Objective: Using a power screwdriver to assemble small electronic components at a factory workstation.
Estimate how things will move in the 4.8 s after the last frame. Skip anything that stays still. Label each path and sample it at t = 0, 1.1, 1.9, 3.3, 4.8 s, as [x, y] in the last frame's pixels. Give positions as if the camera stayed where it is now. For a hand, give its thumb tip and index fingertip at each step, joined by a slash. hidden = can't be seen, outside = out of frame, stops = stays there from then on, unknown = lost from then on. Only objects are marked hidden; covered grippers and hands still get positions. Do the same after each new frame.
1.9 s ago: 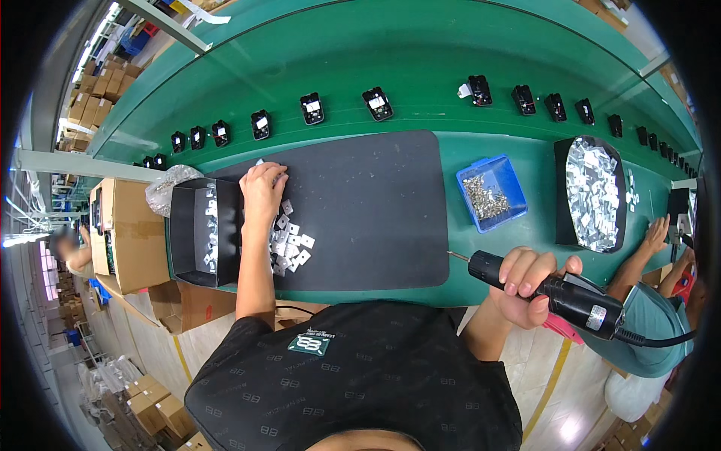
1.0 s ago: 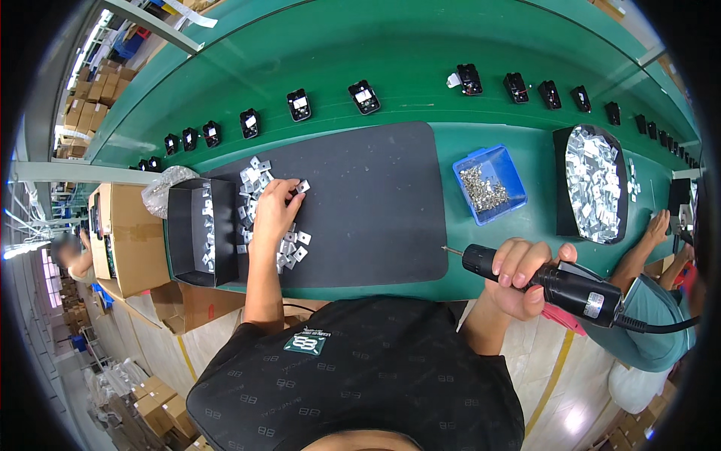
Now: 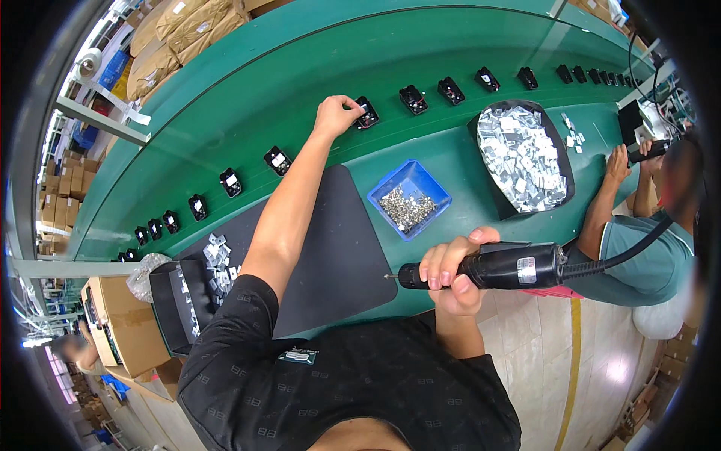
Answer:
black electric screwdriver: [482, 268] [420, 259] [380, 248] [361, 227] [478, 287]
black plastic housing: [365, 113] [319, 246] [310, 254] [302, 263] [275, 171]
small square metal plate: [363, 108] hidden [291, 252] [295, 258] [275, 169]
left hand: [361, 113]/[354, 111] [326, 249]/[323, 218] [345, 268]/[342, 227] [346, 271]/[343, 233] [417, 209]/[415, 205]
right hand: [458, 284]/[475, 230] [413, 262]/[431, 209] [361, 243]/[386, 205] [335, 235]/[350, 189] [451, 283]/[484, 247]

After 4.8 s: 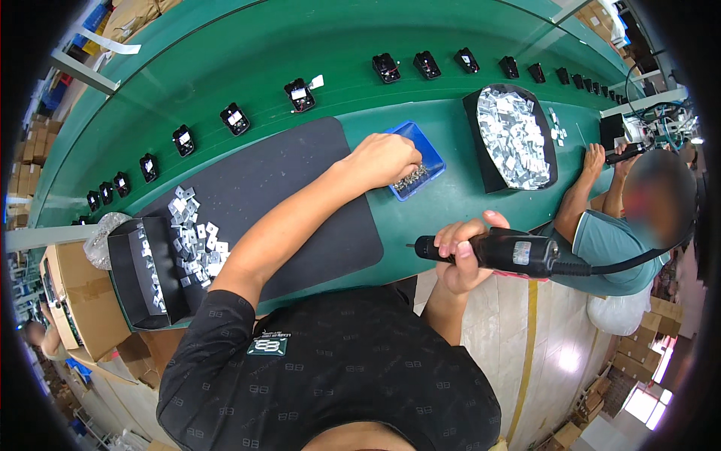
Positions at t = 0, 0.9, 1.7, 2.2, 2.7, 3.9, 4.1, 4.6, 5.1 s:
black electric screwdriver: [488, 250] [504, 275] [502, 277] [499, 270] [484, 249] [490, 232] [494, 236] [491, 232] [511, 238]
black plastic housing: [385, 68] [385, 68] [385, 68] [385, 68] [385, 68] [385, 68] [385, 68] [375, 67] [391, 108]
small square metal plate: hidden hidden hidden hidden hidden [353, 71] [359, 69] [357, 71] [369, 113]
small silver screw: hidden [389, 237] [387, 236] [385, 237] [365, 234] [407, 250] [422, 248] [422, 245] [422, 232]
left hand: [412, 171]/[410, 167] [388, 247]/[390, 231] [389, 245]/[387, 230] [389, 245]/[382, 232] [356, 246]/[349, 215] [349, 75]/[338, 72] [356, 73]/[345, 69] [353, 77]/[350, 51] [369, 138]/[372, 86]
right hand: [462, 244]/[494, 212] [520, 305]/[558, 247] [522, 310]/[560, 257] [516, 300]/[552, 243] [498, 273]/[527, 214] [464, 239]/[477, 194] [464, 241]/[481, 201] [455, 236]/[475, 199] [488, 241]/[512, 195]

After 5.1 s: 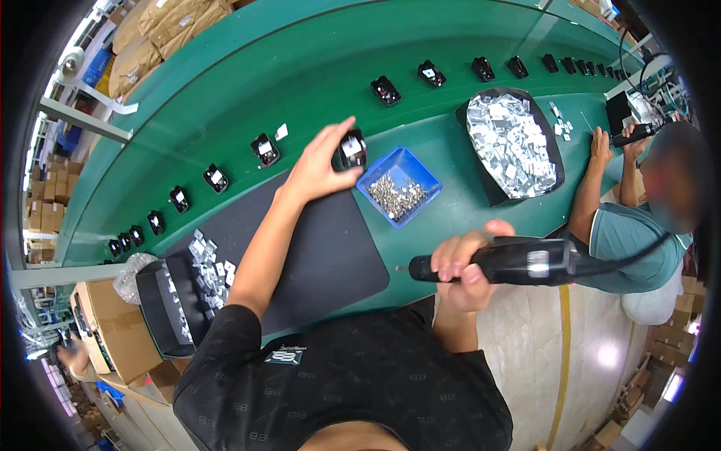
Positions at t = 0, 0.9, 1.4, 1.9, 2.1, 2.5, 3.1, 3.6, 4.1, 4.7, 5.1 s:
black electric screwdriver: [493, 264] [470, 285] [468, 294] [468, 299] [468, 299] [459, 309] [502, 309] [497, 253] [499, 262] [507, 297] [495, 299]
black plastic housing: [350, 150] [360, 247] [361, 251] [362, 255] [364, 256] [364, 263] [331, 156] [292, 139] stops
small square metal plate: [351, 147] [369, 238] [369, 241] [368, 245] [370, 246] [368, 253] [334, 151] [292, 137] stops
small silver screw: [398, 268] [354, 244] [354, 250] [350, 250] [350, 252] hidden hidden hidden hidden hidden hidden
left hand: [357, 171]/[351, 119] [372, 273]/[377, 213] unknown
right hand: [467, 271]/[493, 217] [470, 297]/[526, 236] [470, 308]/[516, 257] [473, 318]/[531, 263] [477, 317]/[530, 265] [454, 324]/[493, 296] [500, 326]/[561, 278] [465, 250]/[492, 212] [466, 259]/[492, 224] [478, 293]/[513, 251] [508, 325]/[569, 272]

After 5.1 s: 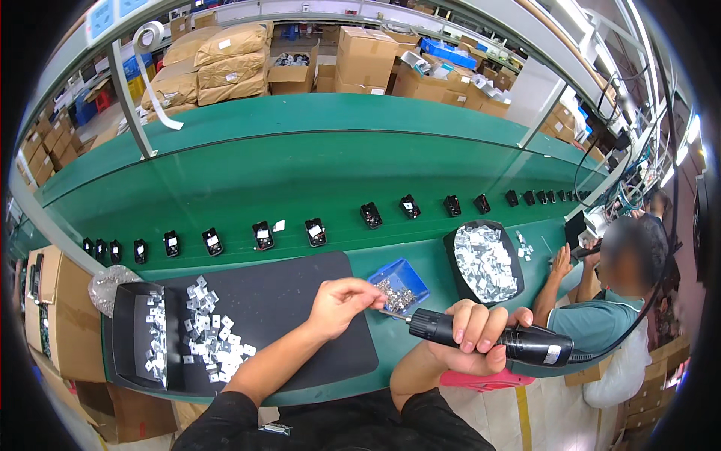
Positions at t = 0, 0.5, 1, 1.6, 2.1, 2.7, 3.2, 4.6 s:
black electric screwdriver: [489, 337] [474, 307] [475, 327] [463, 332] [448, 305] [496, 296] [505, 297] [508, 296]
black plastic housing: [371, 215] [371, 215] [371, 215] [371, 215] [371, 215] [371, 215] [371, 215] [350, 216]
small square metal plate: hidden hidden hidden hidden hidden hidden [201, 281] [356, 212]
small silver screw: hidden [365, 304] [378, 313] [375, 308] [356, 298] [410, 297] [420, 294] [420, 287]
left hand: [371, 297]/[377, 295] [355, 307]/[361, 300] [366, 317]/[374, 306] [364, 311]/[372, 300] [377, 318]/[387, 290] [206, 281]/[199, 270] [191, 298]/[189, 283] [340, 216]/[332, 205]
right hand: [500, 350]/[531, 313] [486, 326]/[511, 285] [500, 347]/[533, 306] [489, 360]/[528, 322] [479, 322]/[503, 282] [527, 303]/[534, 263] [535, 304]/[542, 267] [534, 305]/[549, 270]

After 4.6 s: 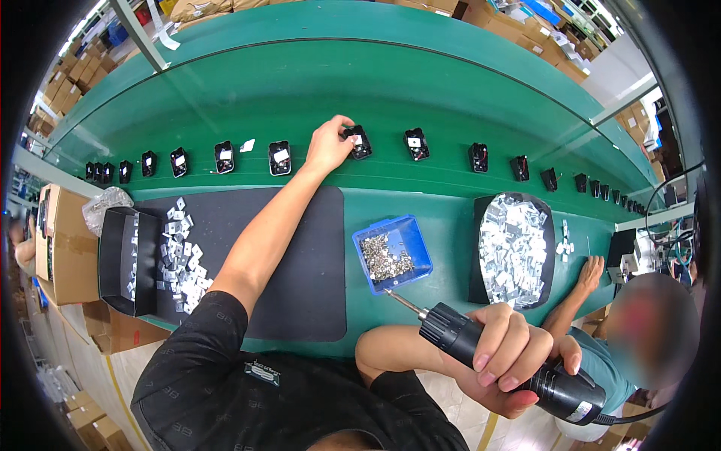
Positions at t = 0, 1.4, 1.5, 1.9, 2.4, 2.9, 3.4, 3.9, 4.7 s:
black electric screwdriver: [509, 362] [487, 353] [484, 353] [482, 350] [484, 350] [480, 341] [501, 356] [504, 367] [506, 359]
black plastic housing: [358, 142] [364, 261] [362, 261] [359, 263] [356, 266] [357, 251] [316, 164] [306, 163] [306, 163]
small square metal plate: [356, 140] [350, 250] [348, 249] [347, 252] [347, 256] [353, 241] [315, 162] [306, 161] [306, 161]
small silver screw: [388, 291] [372, 255] [370, 255] [372, 255] hidden hidden hidden hidden hidden
left hand: [355, 139]/[348, 124] [363, 290]/[393, 229] [361, 290]/[392, 228] unknown
right hand: [531, 404]/[585, 355] [510, 397]/[579, 347] [503, 395]/[568, 349] [506, 392]/[568, 348] [508, 391]/[557, 360] [496, 379]/[550, 344] [517, 400]/[574, 366] [501, 401]/[559, 374] [502, 385]/[565, 356]

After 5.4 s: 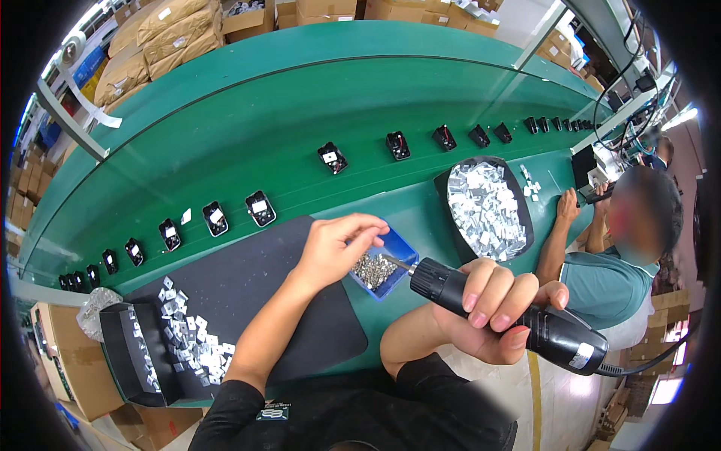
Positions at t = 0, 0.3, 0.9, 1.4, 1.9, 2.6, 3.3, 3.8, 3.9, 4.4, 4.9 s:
black electric screwdriver: [507, 312] [501, 312] [502, 308] [499, 306] [493, 311] [527, 303] [499, 294] [495, 293] [495, 294] [485, 298] [498, 303]
black plastic housing: [331, 158] [331, 158] [331, 158] [331, 158] [331, 158] [319, 167] [367, 255] [366, 258] [367, 259] [361, 263] [290, 190]
small silver screw: hidden [359, 228] [374, 253] [372, 251] [369, 252] [414, 253] [374, 247] [371, 250] [370, 251] hidden hidden
left hand: [372, 230]/[381, 223] [348, 233]/[354, 224] [364, 253]/[371, 244] [359, 253]/[368, 244] [360, 257]/[374, 241] [332, 181]/[311, 148] [379, 285]/[376, 220] [381, 291]/[375, 223] [382, 291]/[374, 222] [375, 293]/[374, 230] [307, 203]/[283, 173]
right hand: [520, 339]/[566, 292] [527, 341]/[566, 297] [530, 337]/[569, 290] [530, 335]/[567, 287] [513, 349]/[564, 302] [530, 328]/[574, 284] [515, 315]/[557, 266] [511, 316]/[554, 260] [512, 316]/[553, 260] [472, 319]/[511, 293] [511, 331]/[557, 286]

